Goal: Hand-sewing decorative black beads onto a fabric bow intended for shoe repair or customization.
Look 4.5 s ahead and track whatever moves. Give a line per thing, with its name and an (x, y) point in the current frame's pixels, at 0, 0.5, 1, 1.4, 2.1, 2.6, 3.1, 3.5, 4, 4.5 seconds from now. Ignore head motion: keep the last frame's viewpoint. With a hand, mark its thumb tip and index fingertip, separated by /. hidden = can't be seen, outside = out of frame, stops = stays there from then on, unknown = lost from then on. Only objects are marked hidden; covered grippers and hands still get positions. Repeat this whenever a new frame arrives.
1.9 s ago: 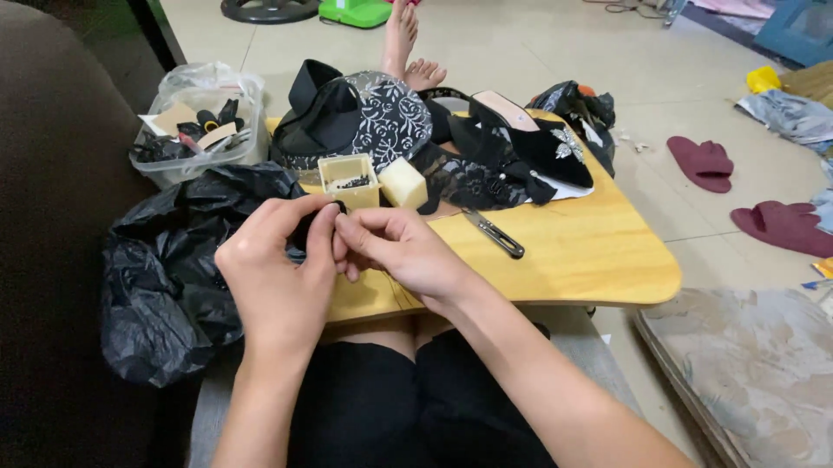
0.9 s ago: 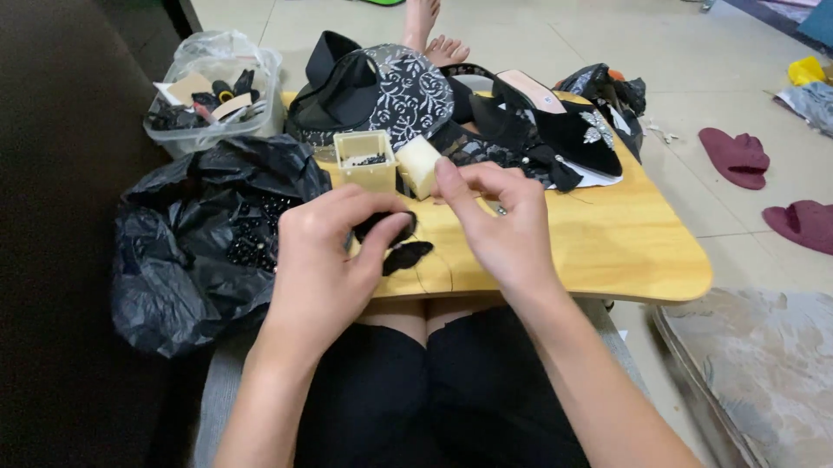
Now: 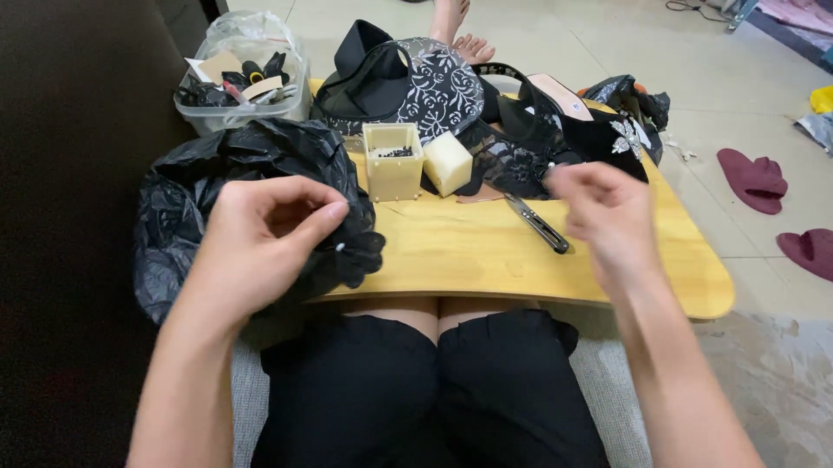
black beaded fabric bow: (340, 247) (377, 252) (327, 231) (310, 223) (296, 239) (264, 235) (353, 270) (390, 251) (417, 219) (434, 219)
sewing needle with black thread: (552, 172) (431, 208) hidden hidden hidden (531, 215) (408, 229) (427, 218) (453, 203) (472, 226)
left hand: (338, 214)/(347, 209) (377, 223)/(380, 219) (317, 199)/(317, 196) (299, 193)/(295, 190) (294, 208)/(306, 214) (272, 196)/(285, 196) (364, 241)/(377, 198) (387, 199)/(399, 188) (430, 208)/(435, 227) (446, 223)/(453, 221)
right hand: (558, 181)/(554, 173) (455, 212)/(453, 225) (367, 221)/(363, 227) (355, 233)/(357, 242) (440, 236)/(452, 243) (540, 219)/(547, 226) (432, 240)/(417, 225) (415, 240)/(409, 239) (445, 224)/(438, 219) (482, 237)/(477, 227)

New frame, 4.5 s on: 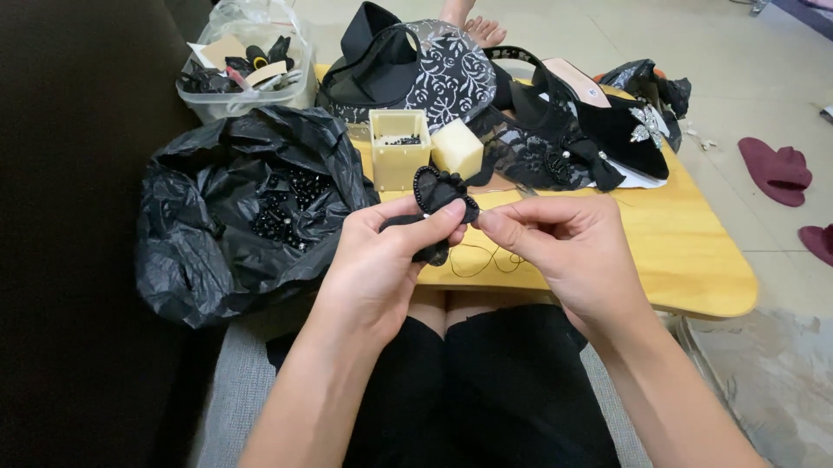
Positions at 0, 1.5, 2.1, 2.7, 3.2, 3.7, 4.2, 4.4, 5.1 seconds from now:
black beaded fabric bow: (440, 208) (456, 220) (461, 221) (455, 221) (321, 194) (206, 181) (408, 234) stops
sewing needle with black thread: (479, 216) (501, 220) (503, 223) (494, 211) (565, 158) (565, 156) (441, 223) (445, 228) (447, 232)
left hand: (452, 213)/(460, 210) (475, 233)/(477, 216) (480, 237)/(483, 214) (475, 234)/(473, 214) (341, 199)/(318, 174) (245, 193)/(226, 167) (420, 250)/(410, 244) (420, 248)/(414, 247) (428, 250)/(415, 244)
right hand: (490, 227)/(484, 217) (514, 219)/(512, 223) (510, 223)/(509, 225) (506, 228)/(498, 198) (652, 136)/(627, 148) (583, 151)/(569, 154) (455, 212)/(450, 215) (463, 218)/(456, 221) (457, 229)/(453, 234)

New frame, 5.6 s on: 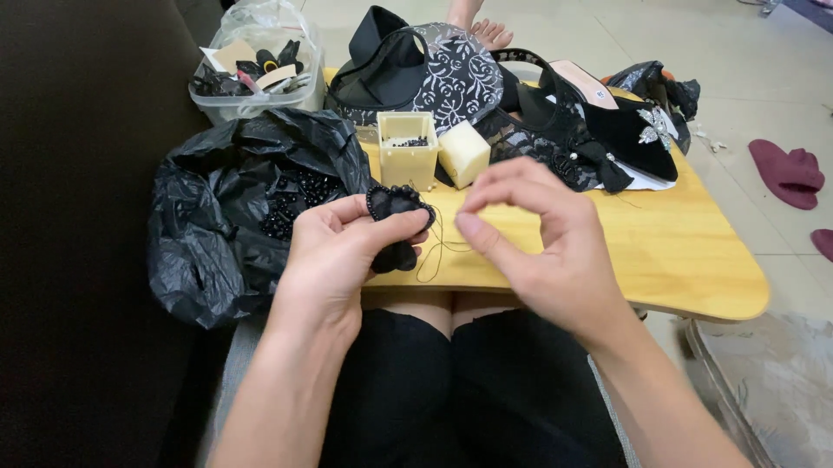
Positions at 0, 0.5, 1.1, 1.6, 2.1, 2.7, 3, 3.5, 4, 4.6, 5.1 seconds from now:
black beaded fabric bow: (397, 221) (347, 220) (242, 208) (331, 203) (415, 224) (442, 275) (433, 267) (420, 241) (437, 236) (335, 213) (365, 218)
sewing needle with black thread: (458, 212) (480, 192) (611, 166) (540, 176) (439, 190) (457, 237) (470, 230) (478, 218) (530, 205) (474, 247) (522, 234)
left hand: (414, 220)/(414, 217) (358, 197)/(354, 188) (235, 179)/(227, 174) (335, 190)/(300, 165) (429, 208)/(402, 172) (443, 243)/(445, 240) (433, 235)/(432, 231) (414, 203)/(404, 204) (468, 226)/(463, 217) (368, 222)/(360, 218) (392, 204)/(388, 202)
right hand: (465, 228)/(464, 221) (485, 208)/(482, 200) (677, 180)/(669, 167) (552, 164)/(535, 164) (447, 203)/(439, 203) (462, 247)/(456, 252) (482, 235)/(479, 239) (490, 225)/(490, 222) (538, 227)/(534, 228) (483, 256)/(480, 261) (528, 244)/(526, 250)

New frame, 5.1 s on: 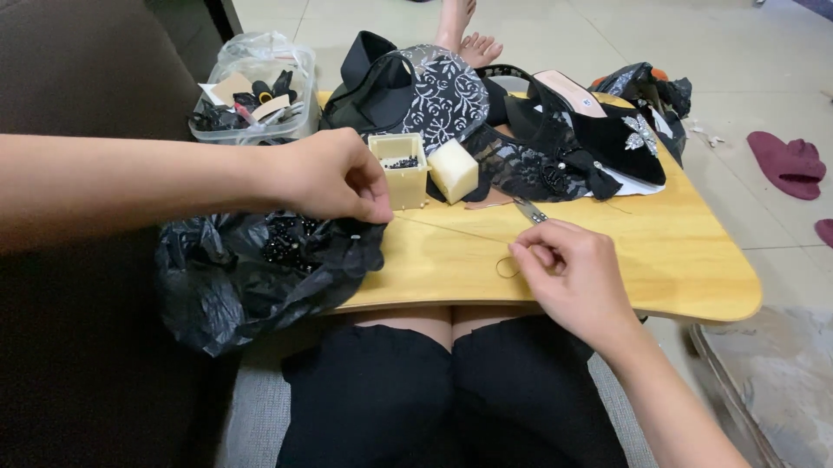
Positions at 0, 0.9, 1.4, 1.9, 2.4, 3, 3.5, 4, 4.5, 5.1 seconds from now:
black beaded fabric bow: (355, 238) (369, 253) (395, 244) (431, 249) (420, 253) stops
sewing needle with black thread: (512, 243) (526, 231) (572, 203) (579, 177) (470, 189) (291, 219) (328, 236) (312, 231) (287, 223) (304, 245)
black plastic bag of beads: (267, 254) (267, 254) (267, 254) (267, 254) (267, 254) (247, 258) (256, 263) (282, 256) (312, 259) (302, 274)
left hand: (382, 222)/(379, 220) (393, 230)/(395, 227) (409, 220)/(407, 225) (450, 221)/(439, 211) (360, 195)/(367, 189) (275, 280)/(260, 234) (302, 301)/(268, 244) (234, 222)/(171, 201) (276, 211)/(262, 215) (282, 273)/(267, 261)
right hand: (518, 253)/(517, 258) (532, 241)/(529, 243) (574, 216)/(576, 219) (582, 193)/(580, 186) (483, 197)/(473, 193) (305, 221)/(294, 223) (344, 241)/(338, 246) (329, 235)/(327, 239) (305, 222)/(301, 228) (317, 244)/(313, 249)

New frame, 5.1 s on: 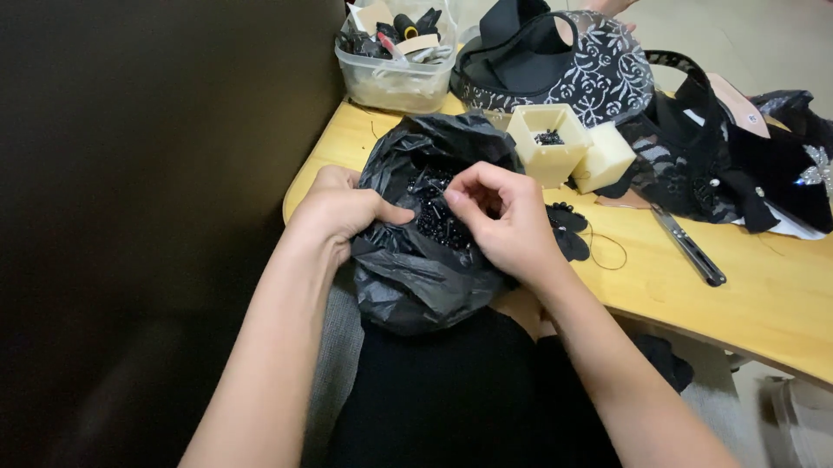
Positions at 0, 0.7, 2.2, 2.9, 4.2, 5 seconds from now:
sewing needle with black thread: (440, 192) (434, 216) (431, 218) (429, 218) (436, 216) (437, 214)
right hand: (452, 195)/(449, 199) (449, 221)/(444, 226) (446, 218)/(438, 218) (444, 222)/(429, 206) (452, 220)/(441, 221) (452, 215)/(441, 218)

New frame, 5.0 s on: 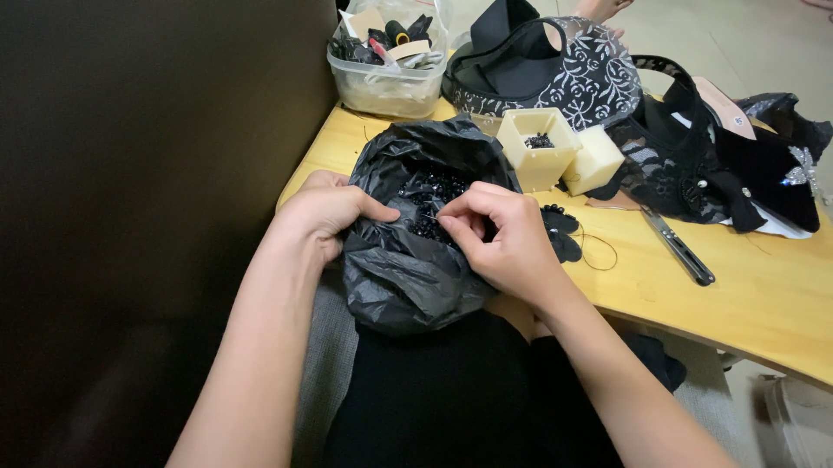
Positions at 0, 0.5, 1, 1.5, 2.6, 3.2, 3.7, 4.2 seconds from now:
sewing needle with black thread: (432, 217) (427, 217) (436, 209) (435, 210) (446, 196) (546, 189) (607, 184) (716, 173)
black plastic bag of beads: (423, 225) (423, 226) (422, 226) (422, 225) (422, 223) (441, 197) (438, 189) (438, 189)
left hand: (393, 218)/(377, 201) (392, 219)/(377, 201) (394, 220)/(377, 203) (393, 218)/(378, 202) (391, 216)/(379, 198) (409, 144)/(397, 85) (600, 184)/(610, 175) (722, 169)/(698, 213)
right hand: (447, 218)/(437, 221) (442, 219)/(422, 204) (448, 213)/(434, 184) (449, 212)/(439, 207) (462, 198)/(452, 193) (556, 179)/(545, 170) (611, 195)/(591, 196) (719, 185)/(709, 166)

